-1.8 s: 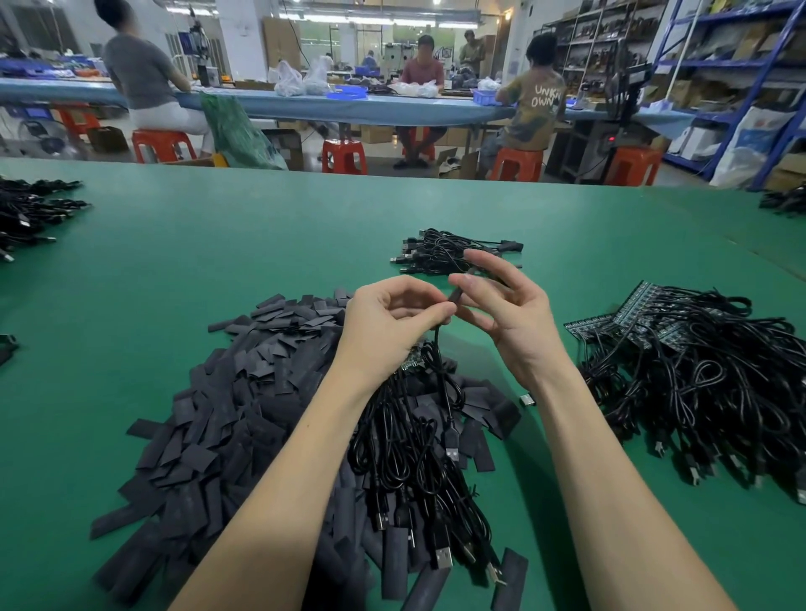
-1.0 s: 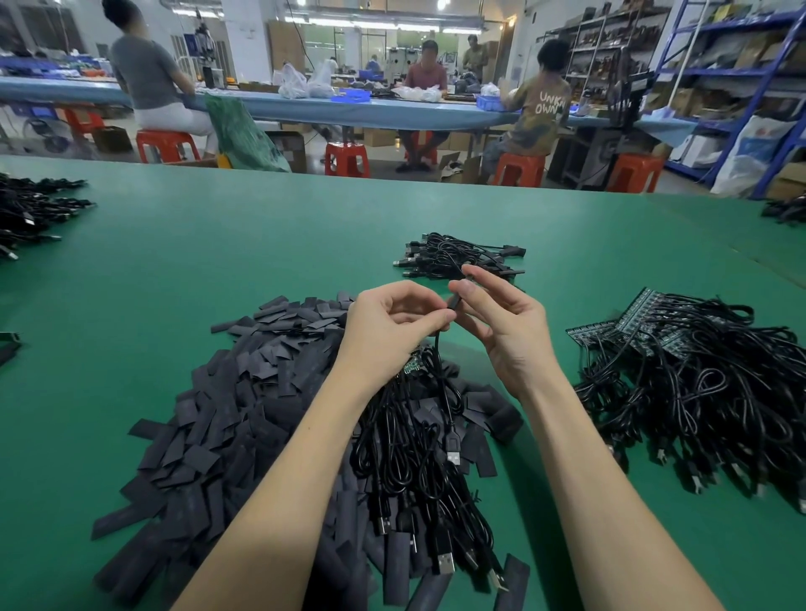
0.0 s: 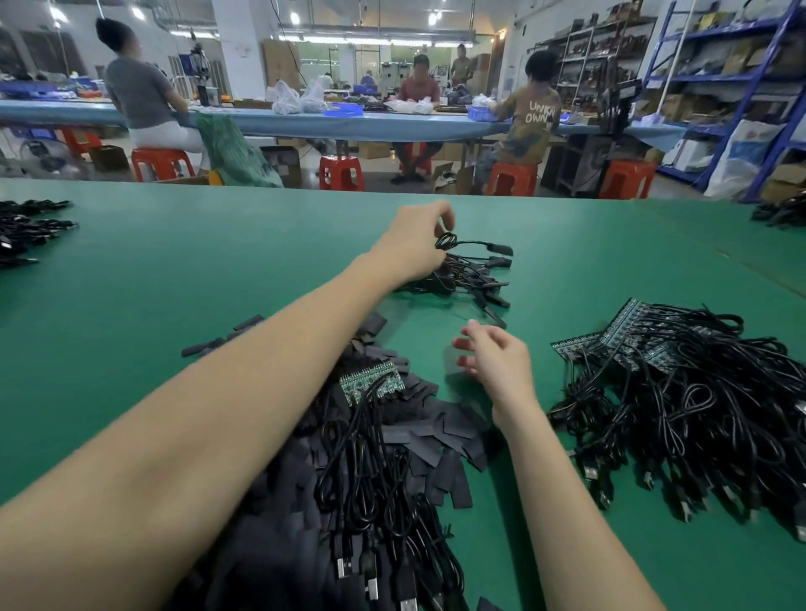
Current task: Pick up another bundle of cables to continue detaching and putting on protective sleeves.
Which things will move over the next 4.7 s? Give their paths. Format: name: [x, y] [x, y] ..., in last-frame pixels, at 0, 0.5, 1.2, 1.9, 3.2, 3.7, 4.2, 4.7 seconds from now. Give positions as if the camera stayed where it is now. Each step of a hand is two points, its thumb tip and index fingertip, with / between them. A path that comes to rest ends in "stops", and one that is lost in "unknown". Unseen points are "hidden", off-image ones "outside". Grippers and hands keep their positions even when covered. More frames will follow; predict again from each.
black USB cable with sleeve: [451, 243] [454, 261] hidden hidden hidden hidden hidden hidden
bundle of USB cables on circuit board strip: [371, 485] [371, 485] [371, 485] [385, 457] [405, 489] stops
black protective sleeve: hidden hidden hidden hidden hidden hidden [436, 397] [439, 379]
left hand: [432, 250]/[446, 233] [423, 266]/[448, 257] [390, 309]/[395, 315] [409, 334]/[413, 328] [395, 321]/[391, 317] [417, 320]/[414, 331] [404, 332]/[402, 329] [398, 325]/[402, 325]
right hand: [472, 323]/[461, 334] [455, 330]/[444, 348] [388, 360]/[392, 369] [412, 321]/[406, 323] [415, 307]/[426, 305] [410, 306]/[414, 306] [423, 396]/[442, 397] [441, 368]/[437, 363]

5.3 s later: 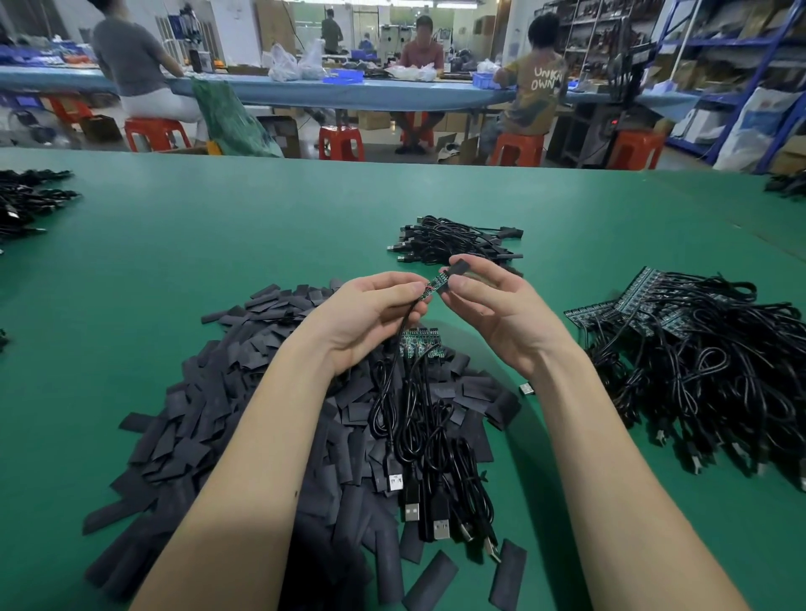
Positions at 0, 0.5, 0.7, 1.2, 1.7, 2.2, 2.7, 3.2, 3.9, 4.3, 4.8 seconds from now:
black protective sleeve: [456, 270] [464, 262] [462, 262] [457, 279] [457, 275] [451, 279] [462, 276] [468, 282] stops
left hand: [420, 291]/[426, 287] [416, 288]/[423, 286] [416, 289]/[424, 287] [416, 295]/[425, 295] [416, 292]/[425, 292] [420, 291]/[419, 285] [437, 285]/[436, 287] [442, 307]/[443, 295] [437, 311]/[432, 307] [440, 309]/[430, 301] [442, 305]/[442, 293]
right hand: [451, 282]/[450, 260] [458, 271]/[465, 252] [456, 275]/[463, 255] [460, 288]/[459, 268] [454, 286]/[450, 264] [449, 289]/[444, 269] [452, 283]/[449, 274] [459, 285]/[452, 277] [447, 286]/[443, 287] [449, 285]/[442, 287] [455, 283]/[447, 282]

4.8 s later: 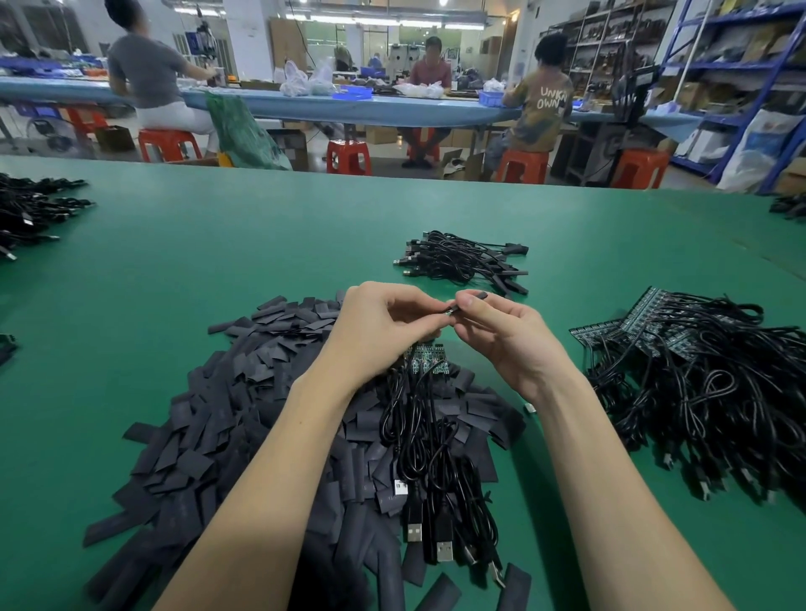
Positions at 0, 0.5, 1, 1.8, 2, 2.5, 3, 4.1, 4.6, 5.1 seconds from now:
black USB cable with small circuit board: [397, 411] [394, 411] [396, 413] [396, 413] [396, 412] [396, 412] [397, 400] [404, 386] [405, 318] [474, 263]
black protective sleeve: [470, 301] [464, 300] [463, 299] [462, 303] [460, 303] [458, 304] [447, 292] [462, 289] [505, 271] hidden
left hand: [448, 321]/[448, 310] [444, 321]/[442, 311] [445, 324]/[438, 308] [442, 326]/[439, 315] [440, 326]/[438, 316] [439, 325]/[436, 316] [440, 311]/[433, 303] [450, 321]/[438, 319] [442, 283]/[456, 278] [458, 273]/[470, 276]
right hand: [461, 300]/[453, 299] [453, 300]/[446, 299] [453, 302]/[444, 300] [455, 303]/[445, 301] [451, 304]/[443, 303] [450, 301]/[443, 298] [453, 281]/[452, 268] [465, 282]/[468, 274] [525, 271]/[508, 280] [492, 304]/[472, 312]

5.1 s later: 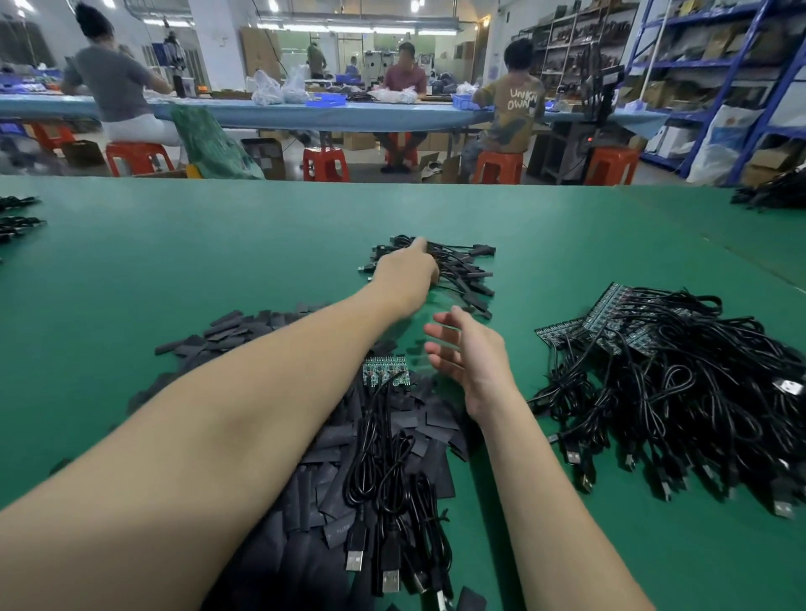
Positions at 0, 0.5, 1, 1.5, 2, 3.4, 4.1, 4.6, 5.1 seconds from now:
black USB cable with small circuit board: [435, 267] [424, 284] [424, 280] [424, 280] hidden hidden hidden hidden hidden
black protective sleeve: hidden hidden hidden hidden hidden hidden hidden [388, 348] [410, 323]
left hand: [419, 278]/[432, 280] [432, 304]/[429, 292] [422, 300]/[419, 291] [355, 333]/[357, 331] [365, 326]/[361, 340] [380, 332]/[386, 328] [370, 320]/[367, 314] [374, 327]/[371, 317] [376, 325]/[381, 322]
right hand: [450, 309]/[431, 318] [440, 309]/[425, 318] [441, 312]/[425, 321] [412, 340]/[402, 350] [394, 355]/[399, 351] [391, 327]/[382, 323] [413, 320]/[402, 317] [396, 348]/[393, 350] [405, 334]/[411, 331]

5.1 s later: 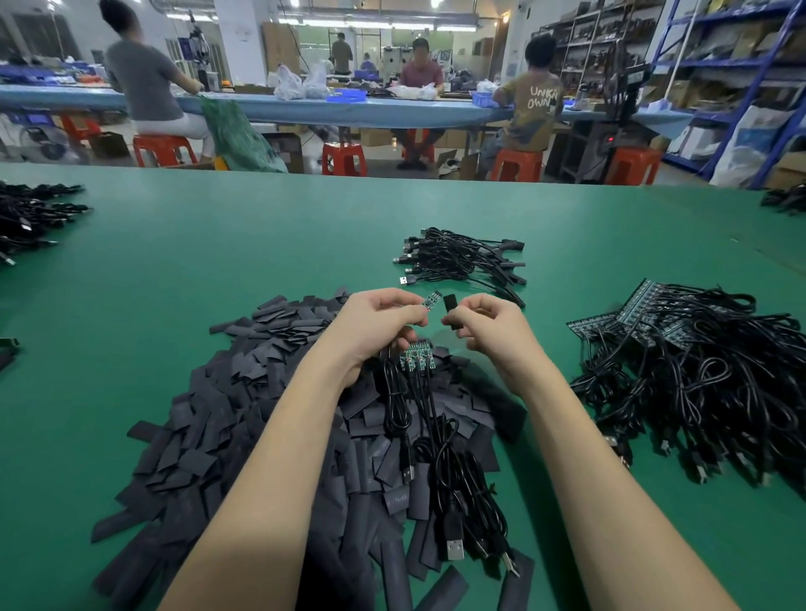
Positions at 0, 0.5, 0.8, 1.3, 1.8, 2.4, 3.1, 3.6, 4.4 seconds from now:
black protective sleeve: [452, 310] [472, 294] [470, 295] [469, 311] [468, 311] [462, 305] [464, 298] [462, 306] [457, 304]
left hand: [421, 310]/[426, 308] [427, 315]/[434, 313] [431, 321]/[438, 316] [431, 338]/[438, 333] [432, 334]/[443, 333] [431, 329]/[437, 328] [435, 314]/[427, 312] [438, 325]/[441, 317] [438, 327]/[427, 318]
right hand: [447, 320]/[453, 317] [463, 301]/[464, 280] [460, 305]/[464, 286] [460, 322]/[457, 303] [460, 326]/[458, 303] [453, 316]/[454, 299] [452, 298]/[454, 293] [458, 301]/[454, 302] [449, 303]/[443, 303]

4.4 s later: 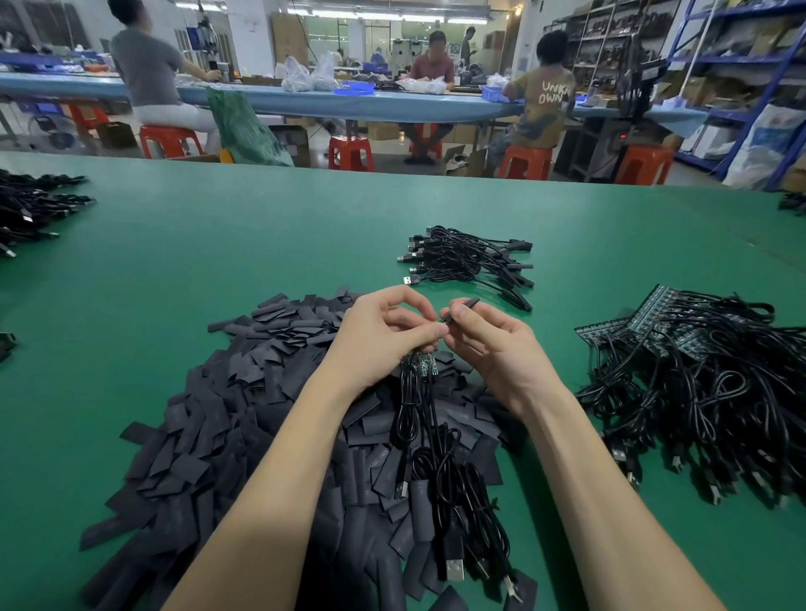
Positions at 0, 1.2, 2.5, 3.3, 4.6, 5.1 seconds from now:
bundle of USB cables on circuit board strip: [447, 476] [447, 476] [447, 476] [447, 476] [450, 427] [445, 428]
black USB cable with small circuit board: [407, 416] [408, 410] [475, 224] [468, 255] hidden hidden
black protective sleeve: [462, 310] [450, 305] [529, 243] hidden hidden hidden
left hand: [442, 333]/[431, 323] [443, 326]/[432, 320] [473, 234]/[469, 224] [459, 268]/[451, 262] [449, 302]/[448, 303] [447, 298]/[455, 298]
right hand: [454, 309]/[448, 308] [444, 304]/[453, 284] [520, 306]/[500, 304] [497, 303]/[472, 313] [456, 303]/[447, 299] [458, 297]/[452, 295]

